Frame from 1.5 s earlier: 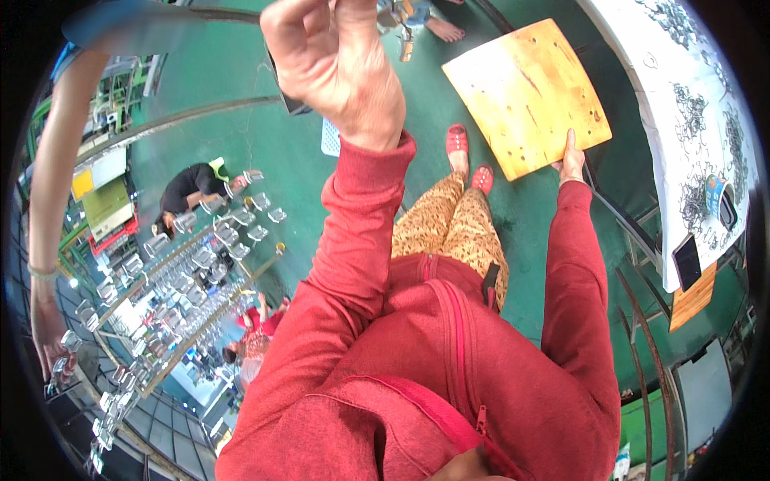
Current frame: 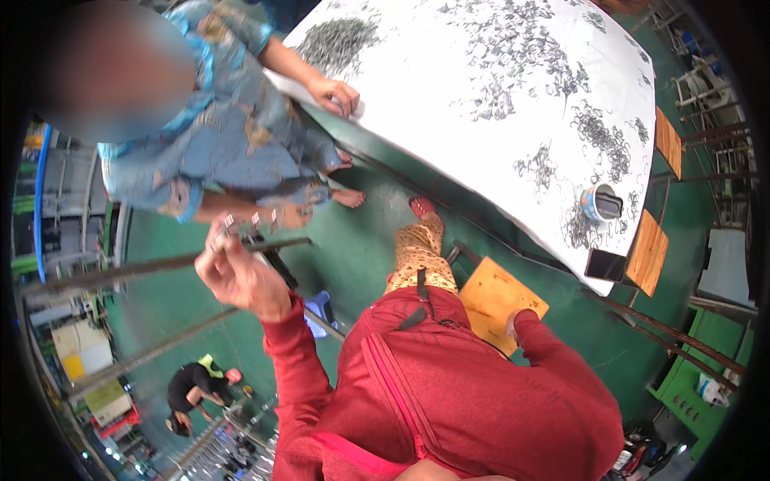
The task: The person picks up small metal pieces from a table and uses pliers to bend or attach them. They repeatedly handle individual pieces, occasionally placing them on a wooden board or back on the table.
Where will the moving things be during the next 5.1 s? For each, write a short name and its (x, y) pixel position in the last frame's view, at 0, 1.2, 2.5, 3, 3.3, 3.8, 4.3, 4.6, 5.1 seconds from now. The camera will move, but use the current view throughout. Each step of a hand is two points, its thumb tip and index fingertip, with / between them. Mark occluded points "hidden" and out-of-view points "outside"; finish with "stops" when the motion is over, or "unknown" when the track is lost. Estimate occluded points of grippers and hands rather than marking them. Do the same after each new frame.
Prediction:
chain of metal buckles and hooks: (244, 224) (302, 188) (436, 261) (456, 246) (456, 244) (461, 231) (477, 243) (467, 234) (474, 211)
left hand: (230, 244)/(220, 245) (305, 196)/(292, 197) (432, 267)/(428, 265) (450, 254)/(448, 251) (452, 248)/(450, 246) (441, 246)/(422, 227) (497, 166)/(495, 160) (472, 165)/(469, 160) (471, 222)/(467, 215)
right hand: (506, 329)/(508, 325) (488, 125)/(490, 106) (472, 202)/(459, 196) (459, 231)/(450, 220) (463, 233)/(456, 222) (471, 236)/(465, 229) (485, 246)/(482, 238) (478, 235)/(474, 227) (482, 215)/(479, 204)

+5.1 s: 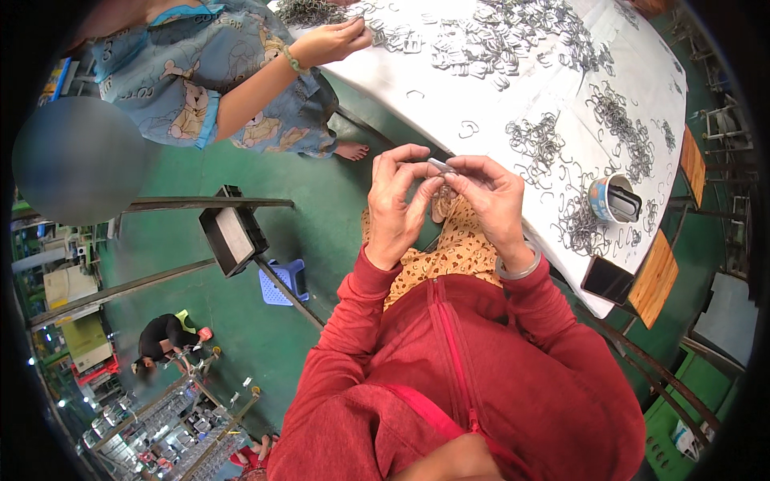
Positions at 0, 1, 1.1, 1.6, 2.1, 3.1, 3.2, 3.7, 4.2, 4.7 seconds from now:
chain of metal buckles and hooks: (442, 168) (422, 189) (423, 192) (434, 194) (431, 207) (431, 190) (430, 188) (432, 189) (422, 202) (432, 198)
left hand: (435, 181)/(430, 172) (414, 192)/(410, 185) (416, 195)/(413, 190) (431, 202)/(429, 199) (412, 163)/(415, 157) (428, 205)/(425, 194) (429, 202)/(425, 193) (426, 194)/(424, 189) (418, 206)/(418, 203) (421, 201)/(421, 196)
right hand: (452, 175)/(451, 161) (502, 83)/(502, 70) (505, 82)/(505, 74) (446, 189)/(443, 174) (440, 212)/(437, 200) (438, 198)/(438, 182) (441, 196)/(441, 181) (457, 181)/(449, 169) (482, 72)/(476, 62) (446, 184)/(440, 168)

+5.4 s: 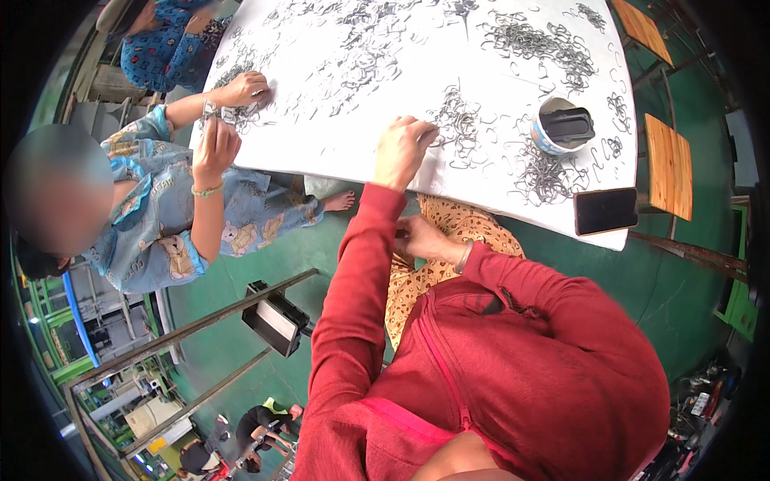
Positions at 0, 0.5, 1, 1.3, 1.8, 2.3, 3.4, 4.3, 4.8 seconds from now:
chain of metal buckles and hooks: (401, 233) (396, 231) (367, 225) (369, 232) (382, 251) (377, 255) (369, 263) (365, 266) (356, 258)
blue and white paper tub: (559, 126) (559, 126) (559, 126) (559, 126) (559, 126) (559, 126) (605, 106) (598, 121) (598, 121)
small pile of wire hooks: (455, 123) (455, 123) (455, 123) (455, 123) (455, 123) (445, 107) (436, 115) stops
left hand: (429, 137)/(428, 135) (406, 115)/(409, 104) (362, 233)/(357, 232) (363, 234)/(361, 229) (350, 260)/(353, 257) (346, 266)/(346, 262) (339, 268)/(340, 263) (347, 274)/(346, 267) (348, 275)/(345, 270)
right hand: (390, 241)/(383, 232) (386, 239)/(377, 229) (380, 225)/(376, 212) (378, 235)/(373, 228) (422, 186)/(445, 144) (427, 109)/(453, 80) (612, 86)/(610, 78) (402, 93)/(410, 76) (425, 155)/(439, 118)

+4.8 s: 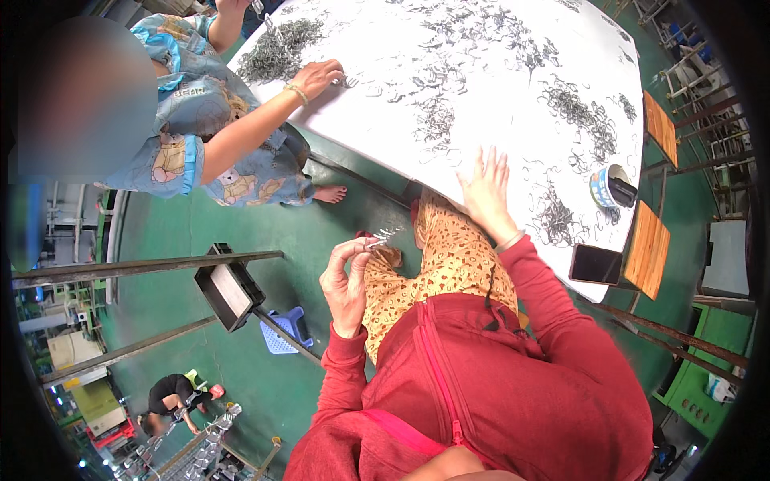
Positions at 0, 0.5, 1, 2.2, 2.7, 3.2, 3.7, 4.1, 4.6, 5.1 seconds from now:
chain of metal buckles and hooks: (380, 238) (386, 248) (378, 229) (384, 225) (398, 217) (402, 213) (396, 223) (396, 208) (395, 203) (396, 218)
small pile of wire hooks: (433, 123) (424, 101) (421, 122) stops
left hand: (366, 253)/(363, 247) (369, 251)/(369, 246) (364, 242)/(361, 237) (375, 231)/(378, 223) (400, 226)/(390, 216) (374, 206)/(369, 194) (414, 127)/(408, 126) (379, 161)/(378, 160) (393, 209)/(392, 203) (389, 225)/(390, 220)
right hand: (457, 169)/(481, 141) (400, 118)/(428, 99) (455, 95)/(449, 89) (464, 115)/(467, 106) (410, 211)/(403, 192) (416, 219)/(409, 206) (410, 225)/(405, 213) (405, 210)/(399, 198) (412, 205)/(405, 196) (448, 77)/(443, 63)

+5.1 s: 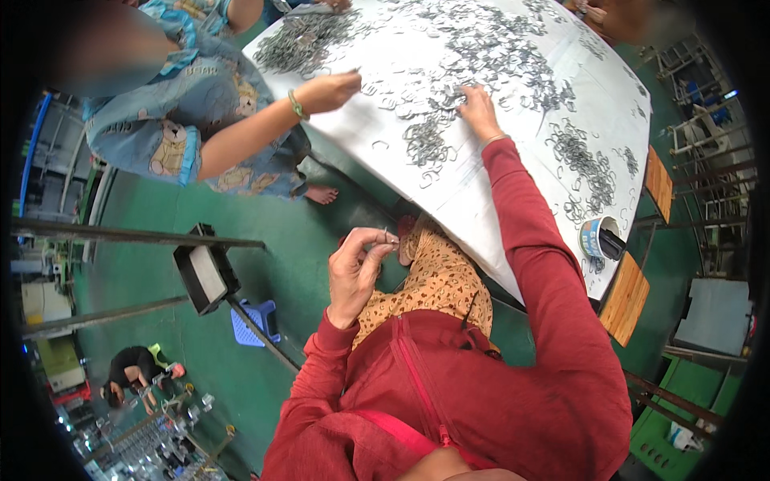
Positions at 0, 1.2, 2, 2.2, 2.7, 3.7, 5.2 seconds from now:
chain of metal buckles and hooks: (390, 239) (405, 238) (401, 250) (399, 246) (390, 253) (380, 274) (377, 262)
left hand: (382, 245)/(383, 240) (398, 245)/(401, 240) (389, 257)/(385, 243) (385, 195)/(385, 190) (420, 131)/(418, 130) (442, 155)/(451, 155) (472, 175)/(469, 170)
right hand: (463, 102)/(461, 88) (470, 161)/(470, 157) (416, 251)/(413, 238) (412, 251)/(407, 240) (403, 258)/(397, 249) (389, 280)/(383, 272) (383, 264)/(382, 257)

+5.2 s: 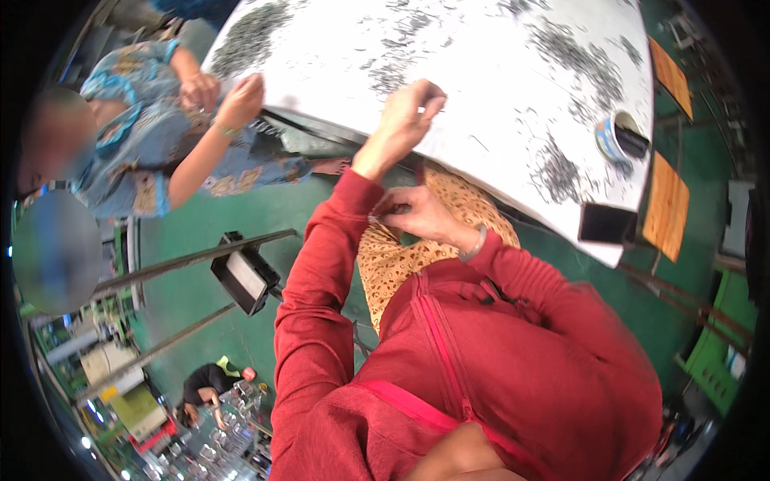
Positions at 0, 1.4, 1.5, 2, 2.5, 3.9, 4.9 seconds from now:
left hand: (443, 101)/(439, 97) (533, 123)/(545, 121) (530, 125)/(540, 124) (531, 121)/(526, 116) (471, 112)/(472, 105) (458, 119)/(461, 114) (499, 105)/(502, 102)
right hand: (381, 219)/(379, 213) (372, 238)/(364, 209) (372, 236)/(366, 205) (370, 233)/(367, 222) (371, 236)/(367, 231) stops

